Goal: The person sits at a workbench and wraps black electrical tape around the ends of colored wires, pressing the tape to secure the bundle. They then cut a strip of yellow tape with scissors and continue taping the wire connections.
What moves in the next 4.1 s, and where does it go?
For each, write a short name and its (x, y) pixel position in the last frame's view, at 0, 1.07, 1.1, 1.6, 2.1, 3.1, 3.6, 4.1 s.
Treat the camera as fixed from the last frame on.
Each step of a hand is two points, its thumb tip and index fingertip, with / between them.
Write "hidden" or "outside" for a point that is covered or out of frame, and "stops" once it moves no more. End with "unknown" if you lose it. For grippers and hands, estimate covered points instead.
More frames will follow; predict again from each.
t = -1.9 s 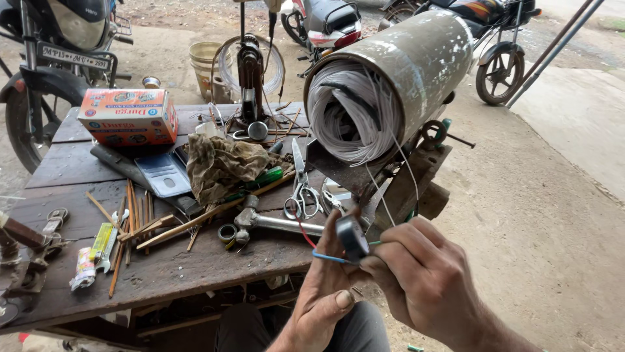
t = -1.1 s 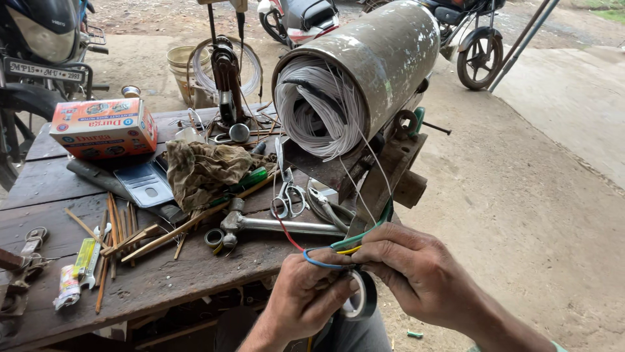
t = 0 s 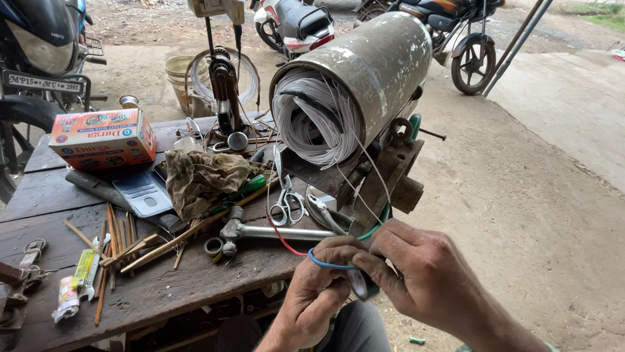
black electrical tape roll: (357, 283) (338, 240) (341, 236) (355, 239) (349, 289) (354, 286) (343, 309) (344, 249)
left hand: (344, 287)/(364, 254) (330, 278)/(319, 206) (334, 279)/(318, 203) (344, 286)/(353, 215) (346, 281)/(354, 261) (345, 282)/(365, 244) (338, 293)/(341, 300) (318, 299)/(329, 226)
right hand: (359, 263)/(370, 254) (347, 268)/(358, 255) (347, 267)/(358, 255) (355, 254)/(378, 261) (360, 275)/(351, 260) (360, 264)/(373, 264) (355, 284)/(350, 269) (346, 272)/(364, 270)

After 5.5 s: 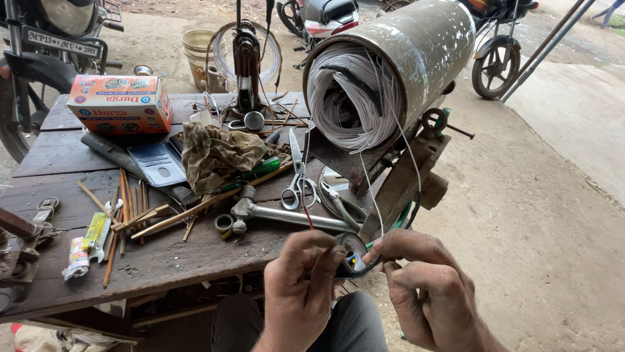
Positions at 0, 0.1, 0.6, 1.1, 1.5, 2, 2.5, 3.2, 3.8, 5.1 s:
black electrical tape roll: (353, 255) (356, 261) (361, 301) (361, 293) (366, 316) (370, 322) (445, 314) (441, 319) (533, 299) (352, 233)
bundle of colored wires: (353, 260) (354, 261) (361, 260) (365, 261) (366, 261) (367, 257) (363, 261) (372, 260) stops
left hand: (338, 253)/(330, 237) (345, 257)/(345, 244) (353, 293)/(362, 275) (348, 291)/(347, 249) (352, 293)/(352, 244) (356, 279)/(361, 274) (349, 287)/(344, 278) (305, 247)/(311, 230) (306, 247)/(317, 214) (324, 228)/(337, 226)
right hand: (387, 268)/(401, 268) (387, 265)/(402, 267) (372, 283)/(394, 249) (362, 289)/(370, 249) (365, 301)/(360, 283) (372, 302)/(360, 296) (453, 293)/(430, 286) (446, 286)/(410, 286) (538, 271)/(492, 247) (347, 225)/(347, 216)

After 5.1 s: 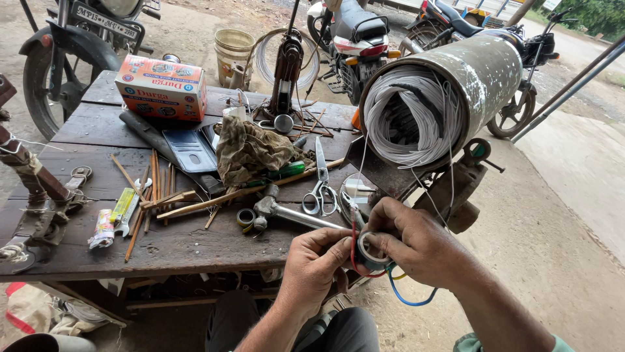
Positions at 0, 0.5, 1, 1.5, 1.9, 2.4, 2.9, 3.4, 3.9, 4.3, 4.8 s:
black electrical tape roll: (376, 248) (378, 244) (378, 242) (380, 244) (375, 241) (372, 239) (379, 237) (373, 238) (373, 238) (379, 235) (380, 236)
bundle of colored wires: (393, 274) (392, 273) (388, 275) (394, 273) (392, 269) (388, 264) stops
left hand: (350, 239)/(361, 239) (351, 237)/(360, 237) (359, 237)/(364, 234) (349, 226)/(359, 234) (344, 223)/(355, 229) (339, 228)/(349, 226) (334, 220)/(348, 225) (342, 222)/(355, 221) (344, 224)/(354, 224) (345, 220)/(354, 227) (341, 237)/(355, 231)
right hand: (372, 239)/(372, 230) (372, 234)/(373, 223) (371, 234)/(376, 220) (376, 232)/(368, 209) (370, 231)/(357, 224) (367, 225)/(354, 225) (376, 222)/(361, 216) (368, 219)/(364, 211) (368, 220)/(363, 208) (375, 217)/(366, 204) (374, 218)/(364, 203)

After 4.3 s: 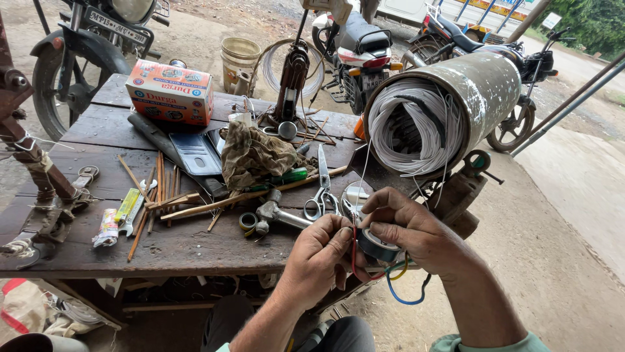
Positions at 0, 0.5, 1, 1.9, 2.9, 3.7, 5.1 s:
black electrical tape roll: (379, 244) (380, 246) (377, 248) (342, 233) (327, 238) (392, 277) (404, 270)
bundle of colored wires: (391, 275) (388, 271) (387, 272) (388, 270) (396, 289) (434, 308) (436, 302)
cylindrical motor stator with white windings: (441, 114) (441, 114) (441, 114) (441, 114) (442, 118) (474, 135) (474, 135)
rusty metal swivel stand: (438, 198) (438, 198) (438, 198) (438, 198) (433, 195) (446, 218) (446, 218)
left hand: (346, 228)/(354, 236) (342, 245)/(355, 239) (348, 234)/(356, 240) (352, 242)/(365, 246) (348, 254)/(364, 260) (401, 302)/(422, 310) (393, 279)/(405, 305)
right hand: (375, 226)/(366, 214) (374, 227)/(365, 212) (375, 227)/(364, 213) (372, 241)/(361, 225) (395, 244)/(387, 224) (418, 271)/(415, 238) (427, 301)/(422, 277)

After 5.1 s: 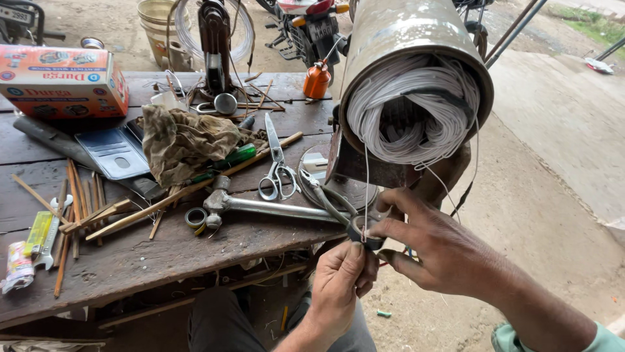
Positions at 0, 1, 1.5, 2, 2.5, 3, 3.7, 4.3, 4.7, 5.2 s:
black electrical tape roll: (365, 233) (360, 231) (387, 250) (354, 242) (387, 247) (360, 250) (392, 246) (350, 239) (382, 246) (382, 247)
bundle of colored wires: (400, 258) (406, 262) (405, 268) (403, 264) (410, 262) (404, 273) (409, 260) (407, 266) (412, 262) (406, 262)
left hand: (356, 245)/(371, 267) (352, 242)/(365, 268) (365, 250)/(372, 247) (368, 253)/(375, 257) (361, 250)/(371, 246) (363, 246)/(365, 239) (369, 248)/(376, 244) (366, 252)/(375, 251) (356, 253)/(368, 246) (360, 244)/(362, 237)
right hand: (392, 259)/(384, 236) (372, 228)/(352, 220) (379, 241)/(368, 232) (372, 249)/(367, 237) (378, 239)/(357, 231) (392, 239)/(370, 240) (390, 236)/(370, 224) (369, 249)/(362, 234) (374, 235)/(350, 231) (387, 232)/(366, 234)

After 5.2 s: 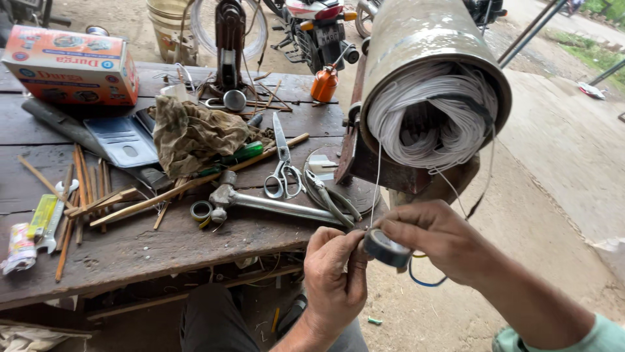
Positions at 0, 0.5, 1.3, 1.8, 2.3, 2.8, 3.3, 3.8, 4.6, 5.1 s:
black electrical tape roll: (388, 248) (381, 237) (349, 227) (388, 244) (350, 224) (359, 228) (382, 223) (406, 218) (384, 240) (381, 271)
bundle of colored wires: (413, 264) (413, 260) (418, 271) (415, 258) (424, 272) (425, 262) (438, 260) (462, 228) (462, 254) (467, 261)
left hand: (368, 244)/(370, 237) (370, 246)/(375, 245) (373, 248)/(379, 246) (370, 246)/(370, 235) (374, 251)/(380, 255) (376, 261)/(378, 258) (369, 251)/(396, 225) (386, 245)/(405, 225) (369, 247)/(393, 217) (366, 241)/(389, 227)
right hand: (394, 233)/(373, 235) (367, 224)/(348, 225) (368, 231)/(356, 222) (404, 278)/(391, 250) (347, 243)/(356, 210) (376, 247)/(390, 212) (364, 269)/(374, 247) (408, 244)/(380, 224) (394, 244)/(378, 230) (389, 267)/(397, 244)

